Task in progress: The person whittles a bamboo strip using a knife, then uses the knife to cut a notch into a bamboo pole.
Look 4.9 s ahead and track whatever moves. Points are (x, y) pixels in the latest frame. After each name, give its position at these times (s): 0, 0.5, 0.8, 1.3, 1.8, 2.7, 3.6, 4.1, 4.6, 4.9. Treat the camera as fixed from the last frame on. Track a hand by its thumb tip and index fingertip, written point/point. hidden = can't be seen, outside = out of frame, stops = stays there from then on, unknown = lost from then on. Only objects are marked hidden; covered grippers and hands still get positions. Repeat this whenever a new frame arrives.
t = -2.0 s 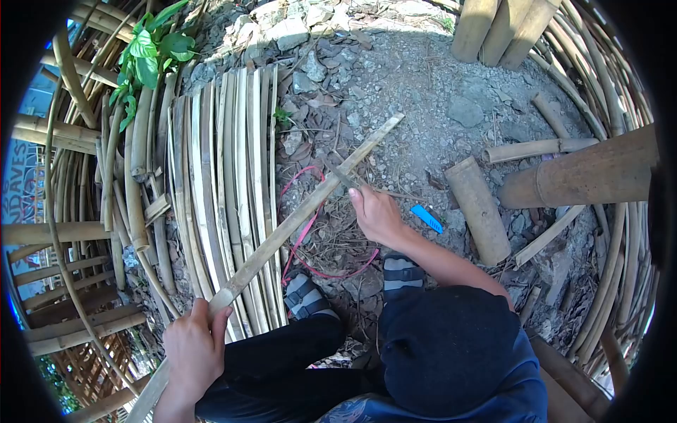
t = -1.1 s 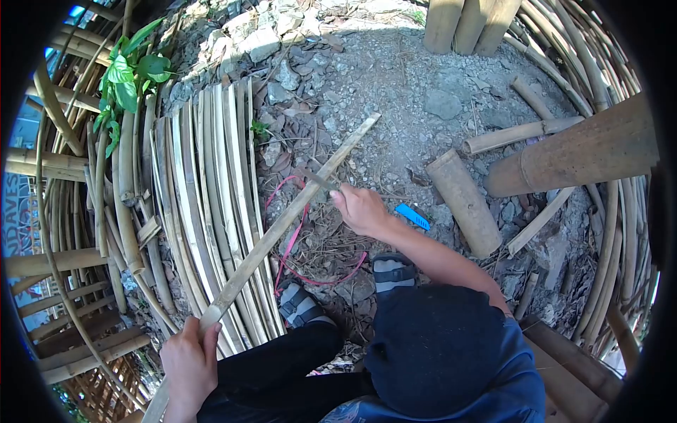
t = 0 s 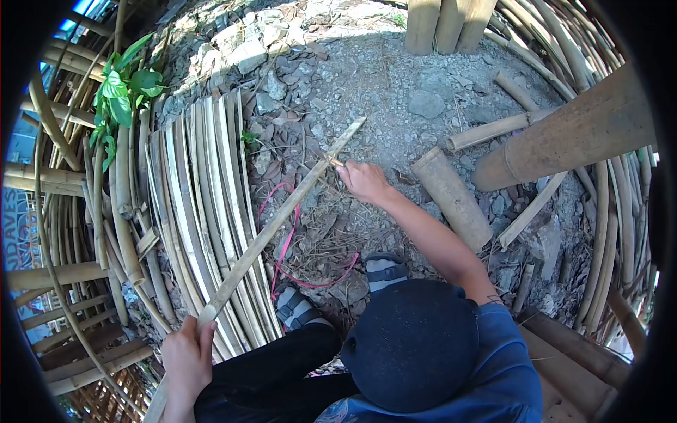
long flat bamboo strip: (248, 259) (240, 273) (241, 267) (242, 268) (242, 269) (245, 270) (253, 258) (209, 291) (82, 308) (67, 144)
green-handled knife: (336, 163) (337, 170) (337, 165) (335, 163) (338, 173) (340, 159) (349, 178) (320, 181) (192, 197) (114, 145)
left hand: (210, 325)/(197, 341) (211, 330)/(198, 344) (211, 326)/(198, 341) (212, 327)/(199, 341) (212, 328)/(198, 343) (214, 330)/(202, 345) (214, 326)/(203, 342) (199, 334)/(180, 341) unknown
right hand: (339, 167)/(351, 171) (339, 175)/(351, 183) (341, 170)/(353, 180) (337, 170)/(347, 185) (340, 180)/(351, 190) (345, 168)/(355, 177) (354, 188)/(363, 198) (308, 199)/(324, 182) (208, 232)/(217, 200) (119, 230)/(156, 192)

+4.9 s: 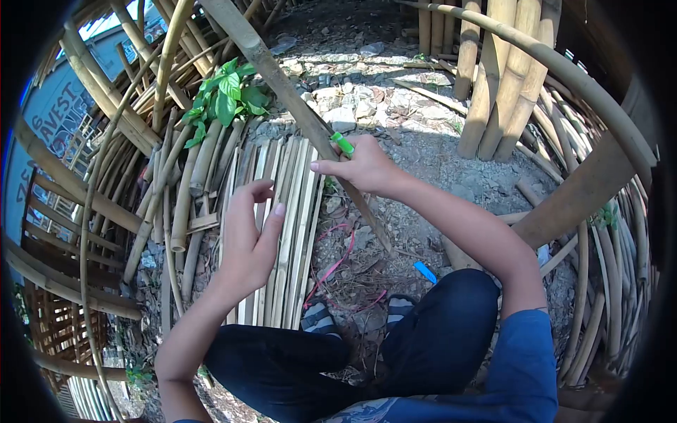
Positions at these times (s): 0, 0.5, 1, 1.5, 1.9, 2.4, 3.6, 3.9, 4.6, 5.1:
long flat bamboo strip: (299, 111) (337, 146) (306, 146) (326, 172) (339, 212) (356, 221) stops
green-handled knife: (333, 134) (352, 134) (385, 160) (392, 185) (346, 234) (341, 255) (342, 251) (348, 247) (361, 243) (348, 249)
left hand: (279, 208)/(266, 185) (323, 235)/(328, 234) (292, 188)/(301, 201) (254, 248)/(244, 267) (282, 259)/(268, 276) (303, 260)/(293, 277) stops
right hand: (313, 171)/(334, 169) (325, 149)/(334, 160) (384, 163)/(374, 176) (386, 192)/(389, 195) (348, 248)/(354, 246) (347, 257)/(351, 270) (343, 255)/(352, 268) (350, 249)/(360, 262) (364, 248)/(370, 263) (349, 252)/(361, 262)

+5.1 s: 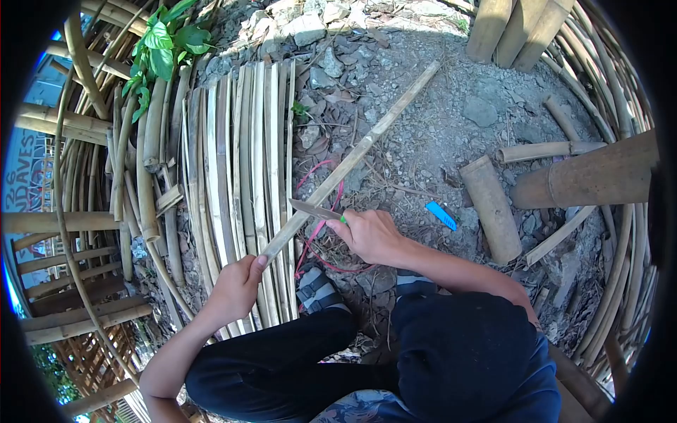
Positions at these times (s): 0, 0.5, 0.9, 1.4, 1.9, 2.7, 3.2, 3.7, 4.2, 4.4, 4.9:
green-handled knife: (331, 216) (395, 145) (352, 184) (356, 175) (367, 156) (370, 158) (373, 156) (416, 119) (393, 133) (390, 160) (416, 144)
left hand: (263, 256)/(255, 279) (256, 260)/(250, 281) (255, 262)/(249, 281) (257, 261)/(250, 280) (254, 261)/(247, 280) (254, 262)/(246, 281) (254, 260)/(248, 279) (251, 263)/(244, 285) (251, 264)/(244, 284) (252, 264)/(244, 285) (241, 268)/(232, 289)
right hand: (332, 223)/(352, 228) (396, 154)/(406, 174) (354, 187)/(370, 205) (355, 180)/(377, 197) (373, 162)/(391, 179) (370, 164)/(387, 173) (371, 162)/(388, 175) (416, 130)/(428, 149) (373, 136)/(376, 141) (377, 158)/(380, 163) (416, 149)/(418, 157)

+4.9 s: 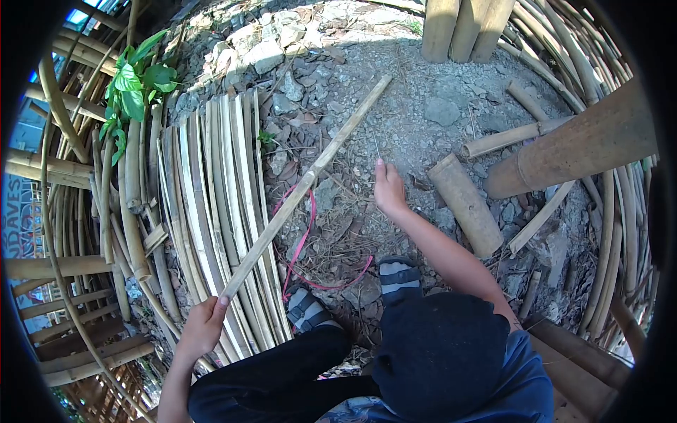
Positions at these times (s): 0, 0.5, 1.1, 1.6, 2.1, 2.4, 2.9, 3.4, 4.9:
long flat bamboo strip: (296, 197) (279, 240) (288, 245) (288, 246) (286, 248) (287, 249) (286, 250) (286, 247) (296, 240)
green-handled knife: (379, 155) (352, 192) (322, 216) (317, 222) (322, 208) (316, 223) (328, 208) (325, 205) (345, 202)
left hand: (225, 297)/(221, 317) (203, 375)/(184, 379) (220, 370)/(200, 356) (218, 369)/(200, 354) (219, 370)/(200, 356) stops
right hand: (378, 161)/(383, 167) (361, 190)/(361, 200) (323, 222)/(343, 226) (320, 228)/(338, 231) (327, 216)/(345, 221) (321, 229)/(339, 228) (329, 212)/(347, 214) (329, 209)/(348, 208) (346, 207)/(362, 215)

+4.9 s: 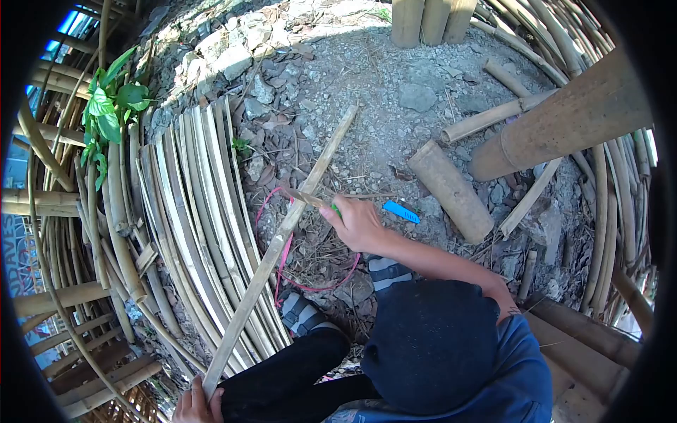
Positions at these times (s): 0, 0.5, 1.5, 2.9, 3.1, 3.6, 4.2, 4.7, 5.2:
long flat bamboo strip: (275, 249) (272, 279) (264, 283) (273, 273) (273, 273) (276, 271) (277, 269) (279, 265) (278, 263)
green-handled knife: (322, 204) (319, 220) (295, 255) (331, 197) (315, 225) (318, 226) (345, 177) (349, 173) (354, 162)
left hand: (219, 390)/(197, 378) outside/(175, 414) (186, 419)/(169, 411) (197, 419)/(177, 411) stops
right hand: (323, 210)/(341, 215) (322, 228)/(339, 232) (303, 264)/(325, 260) (338, 206)/(354, 214) (320, 232)/(339, 237) (325, 232)/(345, 239) (348, 182)/(363, 193) (354, 176)/(367, 189) (358, 167)/(369, 183)

